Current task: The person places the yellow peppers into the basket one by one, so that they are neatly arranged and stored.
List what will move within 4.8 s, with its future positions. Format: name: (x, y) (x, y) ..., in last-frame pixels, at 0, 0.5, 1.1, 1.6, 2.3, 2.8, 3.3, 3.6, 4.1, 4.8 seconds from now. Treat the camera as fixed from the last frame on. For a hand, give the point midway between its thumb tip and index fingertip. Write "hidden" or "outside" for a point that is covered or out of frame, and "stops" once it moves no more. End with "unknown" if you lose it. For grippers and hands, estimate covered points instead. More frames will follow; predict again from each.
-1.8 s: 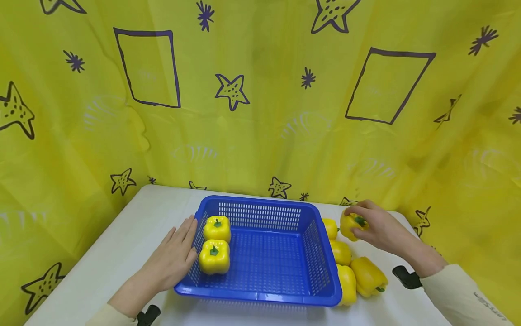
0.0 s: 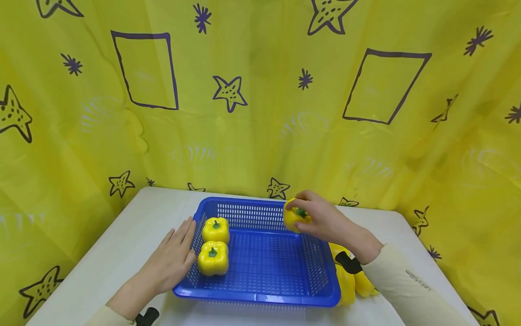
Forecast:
yellow bell pepper: (296, 216) (283, 222) (271, 228) (260, 231) (247, 235) (243, 235) stops
right hand: (295, 219) (282, 224) (269, 230) (258, 232) (245, 235) (241, 235) (239, 235) (239, 235) (250, 229) (273, 225)

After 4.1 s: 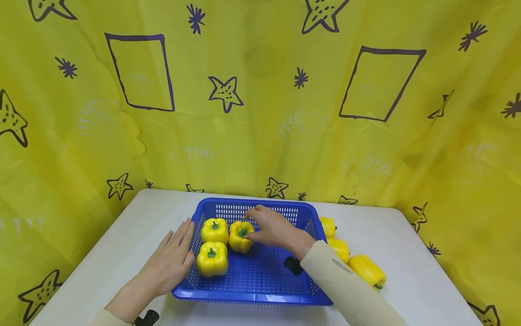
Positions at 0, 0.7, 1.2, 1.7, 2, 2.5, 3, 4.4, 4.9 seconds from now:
right hand: (248, 229) (272, 225) (290, 223) (309, 219) (321, 219) (331, 223) (330, 227) (332, 226) (335, 228)

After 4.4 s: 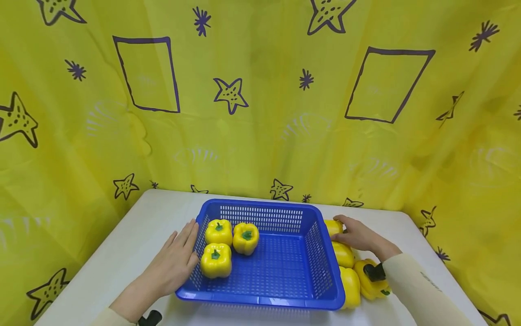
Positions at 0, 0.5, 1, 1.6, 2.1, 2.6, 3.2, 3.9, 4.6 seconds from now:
yellow bell pepper: (334, 229) (336, 231) (339, 230) (352, 236) (356, 237) (356, 237) (357, 238) (358, 233) (353, 222)
right hand: (337, 230) (340, 231) (344, 231) (352, 234) (359, 231) (359, 232) (359, 234) (359, 229) (353, 218)

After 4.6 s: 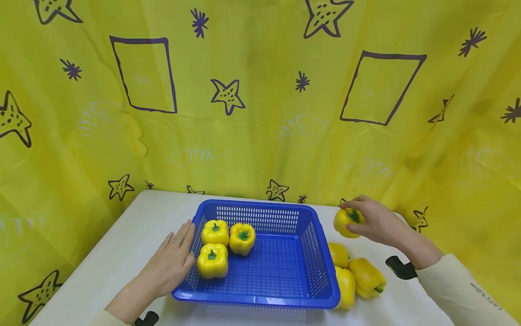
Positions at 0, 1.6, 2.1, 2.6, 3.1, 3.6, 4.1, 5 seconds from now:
yellow bell pepper: (348, 222) (296, 231) (279, 244) (263, 254) (250, 263) (243, 267) stops
right hand: (348, 218) (296, 231) (278, 244) (262, 255) (248, 264) (241, 269) (239, 269) (262, 251)

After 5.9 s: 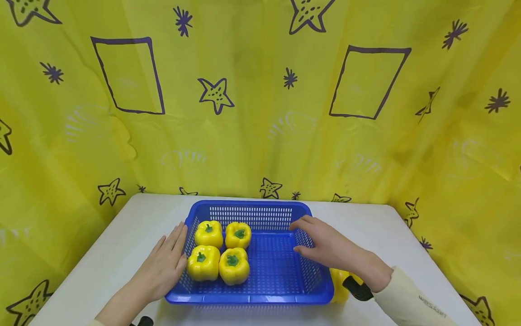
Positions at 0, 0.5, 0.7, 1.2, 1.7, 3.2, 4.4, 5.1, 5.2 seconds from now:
yellow bell pepper: (331, 248) (331, 248) (331, 248) (331, 248) (331, 249) (331, 242) (332, 236) (331, 225) (331, 224)
right hand: (295, 242) (321, 234) (327, 235) (335, 246) (331, 250) (329, 239) (331, 233) (331, 222) (332, 221)

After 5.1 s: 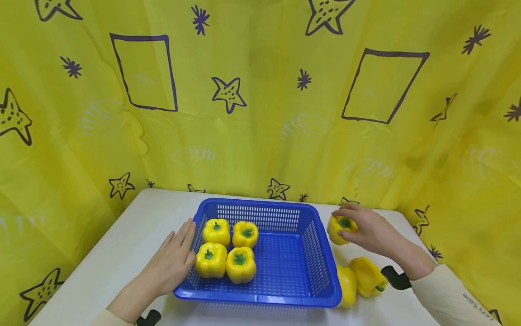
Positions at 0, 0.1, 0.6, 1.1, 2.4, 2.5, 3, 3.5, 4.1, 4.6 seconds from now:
yellow bell pepper: (342, 229) (342, 228) (339, 222) (323, 219) (291, 233) (290, 233) (279, 235) (273, 239) stops
right hand: (340, 226) (340, 225) (338, 219) (321, 217) (288, 231) (287, 232) (276, 234) (269, 237) (266, 239) (272, 231)

